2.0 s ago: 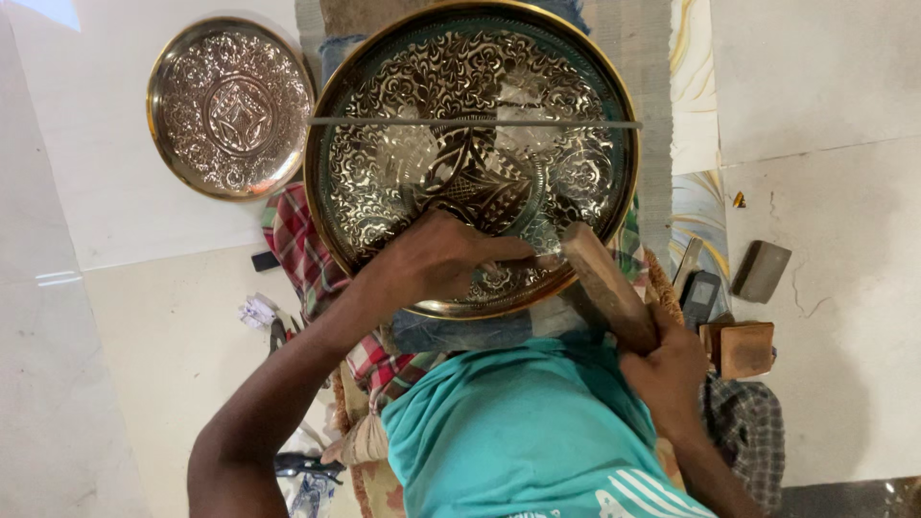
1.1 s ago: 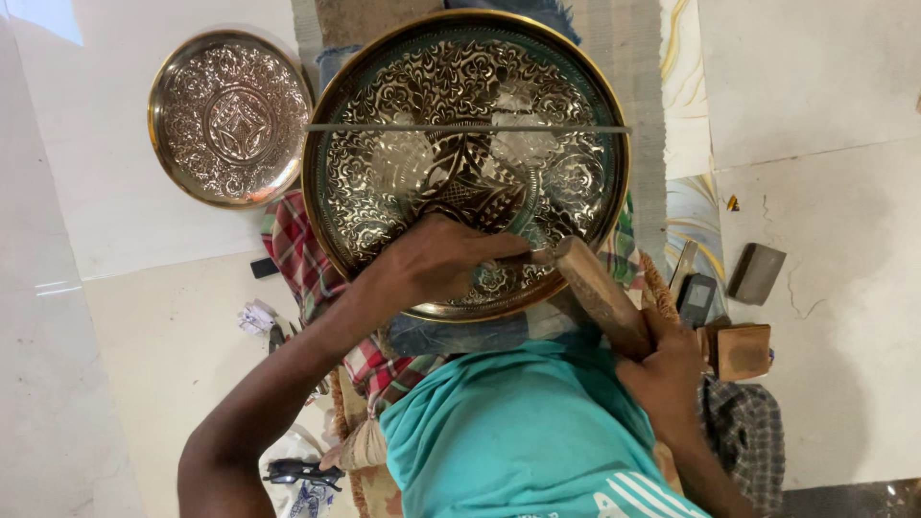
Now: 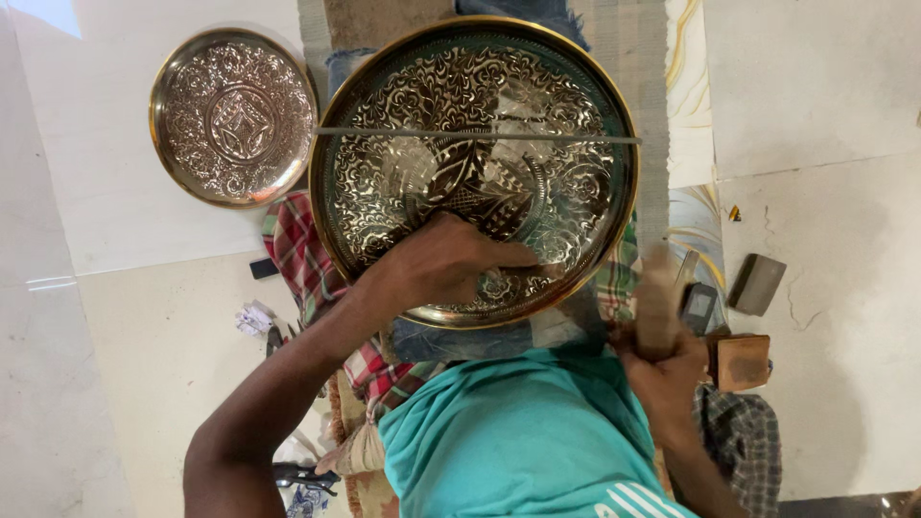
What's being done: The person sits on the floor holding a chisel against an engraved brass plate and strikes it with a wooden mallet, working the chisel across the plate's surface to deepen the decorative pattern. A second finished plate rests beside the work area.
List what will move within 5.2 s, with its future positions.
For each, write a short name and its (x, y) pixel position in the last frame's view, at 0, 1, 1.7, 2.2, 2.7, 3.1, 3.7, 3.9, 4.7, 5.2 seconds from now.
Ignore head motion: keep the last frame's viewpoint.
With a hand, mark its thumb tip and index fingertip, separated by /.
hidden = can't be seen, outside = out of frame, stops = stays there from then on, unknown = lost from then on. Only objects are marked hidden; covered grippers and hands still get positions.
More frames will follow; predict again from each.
wooden stick mallet: (656, 307) (625, 297) (613, 300) (624, 306) (629, 304) (616, 301) (686, 326) (671, 321) (660, 306) (650, 304)
left hand: (469, 269)/(543, 256) (471, 264)/(545, 257) (469, 268)/(536, 256) (473, 266)/(550, 264) (468, 268)/(541, 260) (470, 268)/(543, 264) (475, 269)/(540, 264) (475, 268)/(545, 267) (472, 266)/(553, 264) (487, 258)/(551, 244)
right hand: (615, 336)/(629, 315) (624, 350)/(649, 308) (624, 359)/(644, 317) (611, 347)/(635, 332) (620, 341)/(635, 312) (619, 345)/(636, 310) (627, 309)/(635, 302) (634, 308)/(636, 311) (620, 299)/(629, 293) (620, 326)/(621, 310)

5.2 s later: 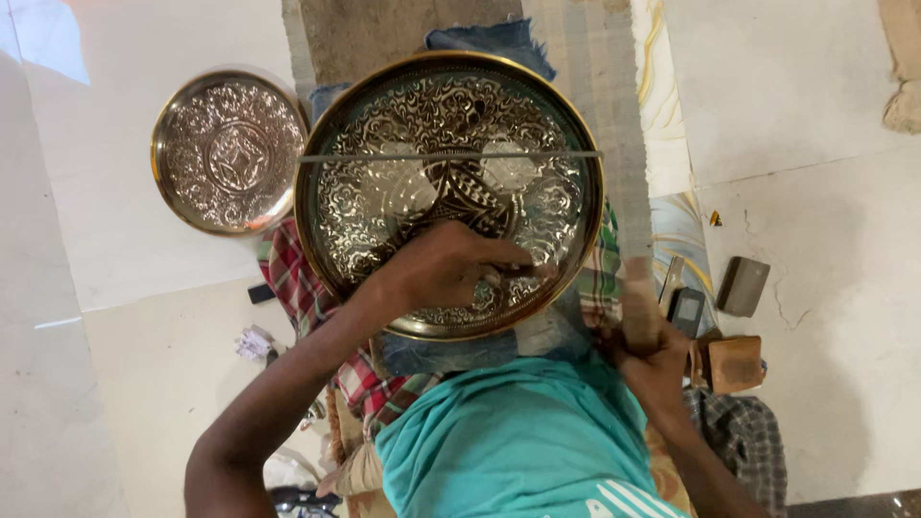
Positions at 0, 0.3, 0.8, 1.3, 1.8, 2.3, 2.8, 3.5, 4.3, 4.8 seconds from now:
wooden stick mallet: (640, 311) (631, 317) (613, 326) (638, 358) (596, 347) (610, 341) (602, 324) (593, 317) (593, 323) (606, 329)
small metal chisel: (525, 272) (504, 295) (511, 306) (519, 315) (516, 321) (499, 298) (502, 298) (505, 297) (511, 302) (507, 294)
left hand: (475, 273)/(535, 256) (470, 304)/(517, 280) (497, 313)/(535, 300) (468, 308)/(526, 311) (466, 307)/(523, 312) (463, 315)/(509, 274) (461, 310)/(514, 279) (461, 310)/(510, 285) (465, 306)/(521, 288) (470, 317)/(519, 281)
right hand: (613, 334)/(613, 319) (583, 349)/(595, 334) (600, 370)/(616, 345) (609, 358)/(615, 343) (606, 360)/(616, 334) (602, 360)/(615, 335) (624, 369)/(625, 337) (613, 361)/(625, 327) (612, 370)/(621, 338) (600, 373)/(611, 342)

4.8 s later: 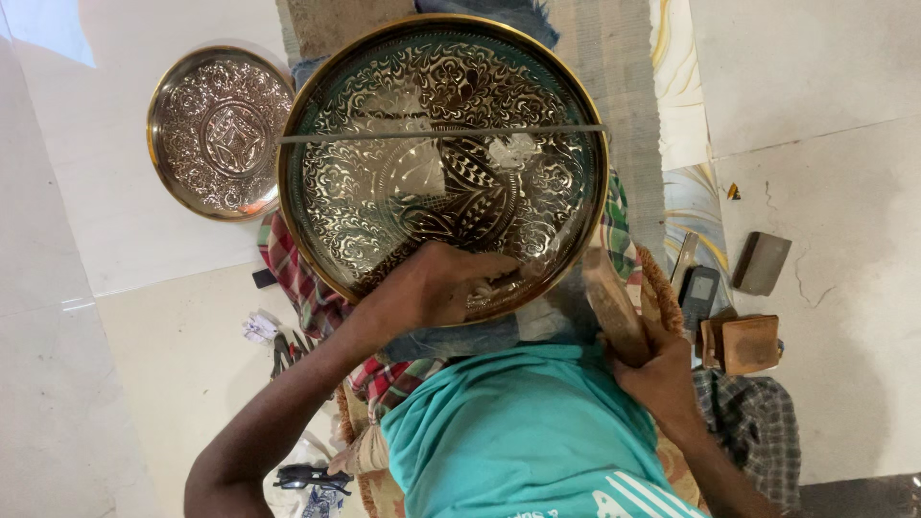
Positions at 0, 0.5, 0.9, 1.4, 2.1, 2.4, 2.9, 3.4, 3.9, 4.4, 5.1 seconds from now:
wooden stick mallet: (616, 308) (647, 298) (630, 320) (676, 345) (586, 289) (592, 266) (581, 255) (549, 264) (592, 260) (593, 267) (592, 274)
small metal chisel: (509, 276) (510, 282) (525, 297) (523, 305) (487, 271) (495, 285) (496, 282) (495, 279) (508, 281) (509, 283) (493, 273)
left hand: (472, 300)/(522, 263) (483, 309)/(520, 260) (479, 299)/(539, 291) (473, 300)/(532, 297) (493, 297)/(501, 250) (474, 297)/(519, 264) (491, 314)/(507, 268) (485, 295)/(517, 263) (486, 302)/(523, 260) (489, 303)/(523, 263) (473, 287)/(501, 265)
right hand: (609, 353)/(620, 322) (609, 344)/(615, 326) (615, 341)/(632, 311) (621, 330)/(624, 318) (568, 352)/(581, 330) (577, 334)/(590, 290) (592, 323)/(606, 298) (587, 334)/(590, 288) (593, 322)/(600, 290) (587, 335)/(588, 293) (576, 342)/(588, 303)

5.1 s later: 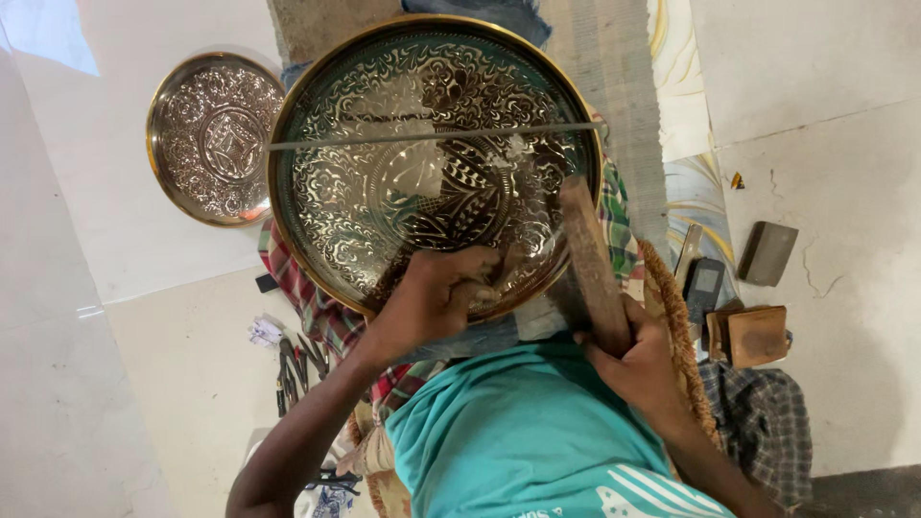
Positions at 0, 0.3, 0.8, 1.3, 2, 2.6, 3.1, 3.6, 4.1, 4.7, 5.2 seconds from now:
wooden stick mallet: (594, 269) (599, 261) (601, 295) (695, 326) (591, 274) (577, 247) (582, 220) (546, 252) (593, 212) (584, 234) (557, 212)
small metal chisel: (494, 272) (494, 273) (517, 286) (523, 295) (484, 275) (485, 272) (489, 269) (486, 277) (492, 273) (478, 259) (482, 264)
left hand: (473, 287)/(501, 263) (464, 291)/(503, 256) (494, 316)/(536, 274) (484, 309)/(538, 280) (462, 281)/(491, 259) (458, 284)/(487, 256) (455, 287)/(486, 254) (461, 309)/(485, 265) (455, 297)/(492, 255) (487, 287)/(481, 263) (466, 286)/(475, 255)
right hand: (579, 338)/(591, 299) (589, 335)/(605, 299) (613, 349)/(621, 320) (637, 350)/(650, 330) (607, 333)/(633, 273) (646, 308)/(619, 237) (622, 292)/(619, 213) (612, 311)/(584, 243) (605, 291)/(611, 204) (590, 307)/(612, 249) (621, 281)/(596, 199)

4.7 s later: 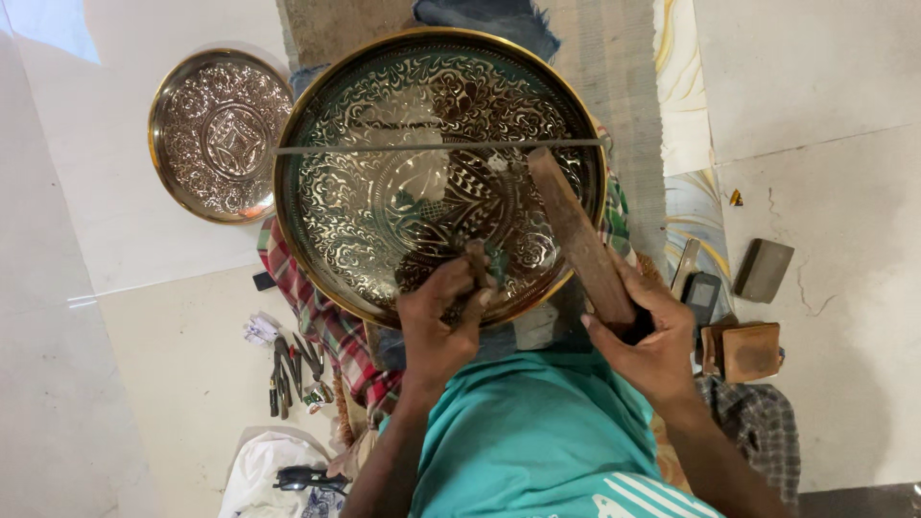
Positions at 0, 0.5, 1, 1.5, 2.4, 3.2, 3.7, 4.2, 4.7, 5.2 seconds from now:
wooden stick mallet: (584, 245) (558, 223) (581, 213) (578, 239) (547, 183) (535, 242) (522, 223) (546, 242) (524, 212) (555, 235)
small metal chisel: (478, 266) (481, 271) (494, 273) (492, 288) (475, 270) (475, 281) (479, 271) (479, 280) (469, 259) (475, 269)
left hand: (486, 294)/(481, 271) (465, 292)/(475, 262) (462, 287)/(490, 263) (468, 308)/(502, 261) (463, 283)/(474, 268) (463, 288)/(476, 272) (454, 294)/(466, 262) (464, 295)/(471, 261) (466, 285)/(468, 255) (469, 284)/(477, 260)
right hand: (587, 318)/(611, 262) (619, 294)/(598, 212) (624, 278)/(619, 199) (610, 303)/(601, 268) (595, 269)/(580, 203) (595, 283)/(523, 218) (590, 274)/(538, 191) (594, 279)/(526, 216) (575, 281)/(557, 201) (603, 271)/(553, 218)

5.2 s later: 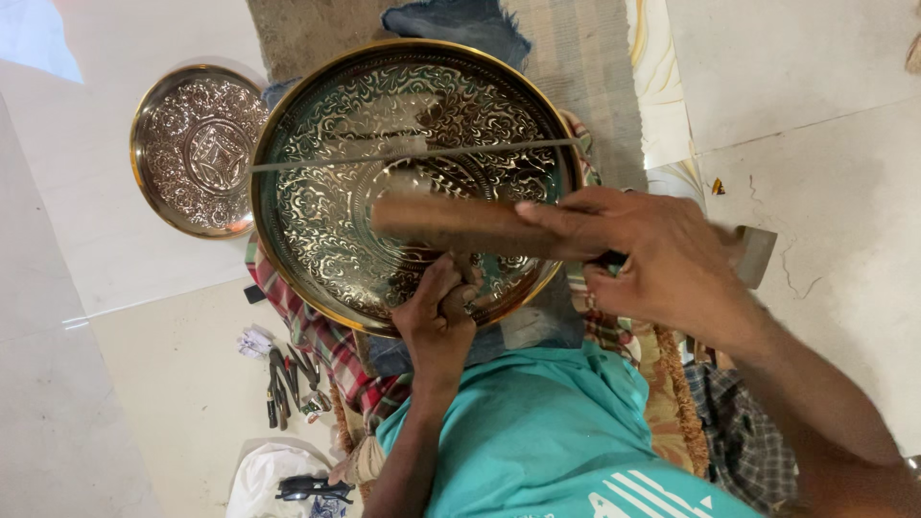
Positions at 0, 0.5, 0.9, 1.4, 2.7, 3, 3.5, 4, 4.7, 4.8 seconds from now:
wooden stick mallet: (540, 233) (535, 231) (526, 169) (538, 213) (553, 224) (523, 223) (495, 217) (561, 221) (563, 214) (516, 213)
small metal chisel: (463, 270) (474, 271) (475, 270) (455, 270) (466, 281) (464, 273) (465, 268) (469, 277) (459, 298) (455, 274)
right hand: (588, 266)/(536, 216) (582, 271)/(545, 241) (570, 260)/(541, 189) (576, 286)/(570, 215) (593, 248)/(489, 211) (573, 257)/(493, 200) (563, 255)/(495, 180) (599, 260)/(504, 202) (591, 265)/(481, 227) (559, 229)/(460, 200)

